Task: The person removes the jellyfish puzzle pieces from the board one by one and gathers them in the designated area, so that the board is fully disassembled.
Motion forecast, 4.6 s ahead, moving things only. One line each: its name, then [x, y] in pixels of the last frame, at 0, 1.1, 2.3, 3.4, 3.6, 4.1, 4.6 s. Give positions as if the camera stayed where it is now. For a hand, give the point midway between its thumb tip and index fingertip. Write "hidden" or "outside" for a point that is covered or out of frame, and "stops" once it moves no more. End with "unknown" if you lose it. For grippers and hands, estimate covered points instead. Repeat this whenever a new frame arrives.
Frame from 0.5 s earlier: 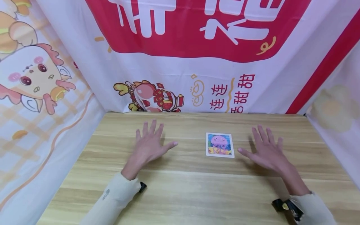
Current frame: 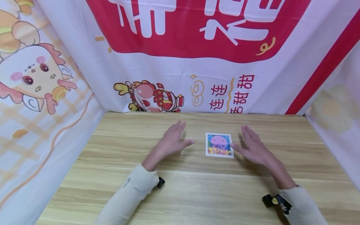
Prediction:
white square puzzle board: [219, 145] [219, 146] [203, 154] stops
light blue and pink corner puzzle piece: [211, 137] [211, 138] [195, 147] stops
pink jellyfish face puzzle piece: [218, 138] [218, 139] [203, 148] stops
blue and pink corner puzzle piece: [226, 139] [226, 139] [210, 147] stops
green and purple edge puzzle piece: [211, 144] [211, 145] [195, 154] stops
left hand: [186, 131] [206, 137] [190, 149] [186, 159] [186, 162] [187, 166] [187, 166]
right hand: [233, 135] [227, 139] [211, 149] [202, 148] [199, 147] [192, 148] [190, 149]

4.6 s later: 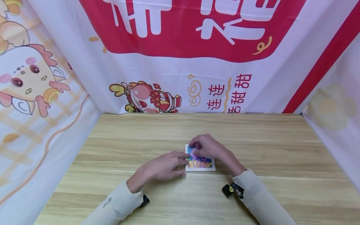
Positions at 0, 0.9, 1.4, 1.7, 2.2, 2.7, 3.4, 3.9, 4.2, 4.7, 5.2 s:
light blue and pink corner puzzle piece: [191, 150] [191, 150] [192, 149] [191, 149] [192, 149] [195, 147] [212, 145] [220, 141] stops
right hand: [188, 149] [187, 149] [188, 149] [188, 149] [189, 145] [192, 142] [209, 139] [217, 137] [217, 136] stops

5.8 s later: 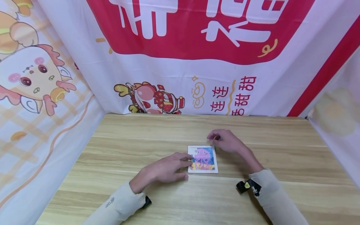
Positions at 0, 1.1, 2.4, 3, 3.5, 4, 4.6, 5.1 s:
pink jellyfish face puzzle piece: [202, 151] [202, 152] [201, 151] [202, 150] [209, 147] [221, 143] [229, 142] [235, 141]
right hand: [207, 140] [198, 152] [198, 148] [199, 146] [206, 142] [217, 139] [227, 138] [232, 137]

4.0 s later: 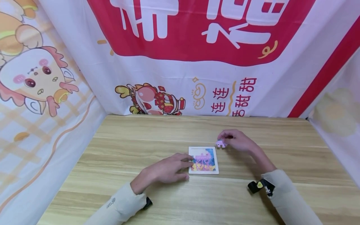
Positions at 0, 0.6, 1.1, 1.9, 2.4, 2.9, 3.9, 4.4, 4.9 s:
pink jellyfish face puzzle piece: [222, 144] [230, 143] [235, 142] stops
right hand: [218, 140] [227, 138] [232, 138] [231, 139] [230, 139] [227, 139] [210, 148] [207, 151] [205, 153]

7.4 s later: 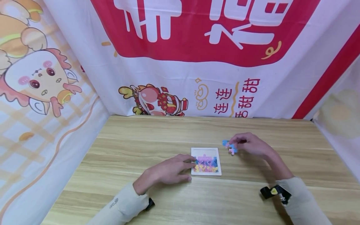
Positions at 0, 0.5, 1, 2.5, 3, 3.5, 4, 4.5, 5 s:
blue and pink corner puzzle piece: [233, 149] [243, 148] [250, 146] stops
right hand: [229, 144] [239, 143] [246, 141] [245, 141] [235, 141] [215, 144] [199, 152] [192, 158] [191, 159]

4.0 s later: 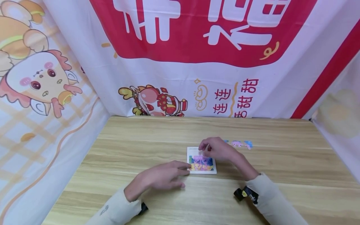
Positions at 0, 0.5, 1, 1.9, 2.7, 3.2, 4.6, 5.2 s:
green and purple edge puzzle piece: [193, 160] [193, 160] [193, 160] [193, 158] [204, 154] [216, 154] [226, 152] [226, 152]
right hand: [198, 152] [191, 158] [191, 159] [189, 156] [201, 152] [212, 150] [223, 150] [222, 150]

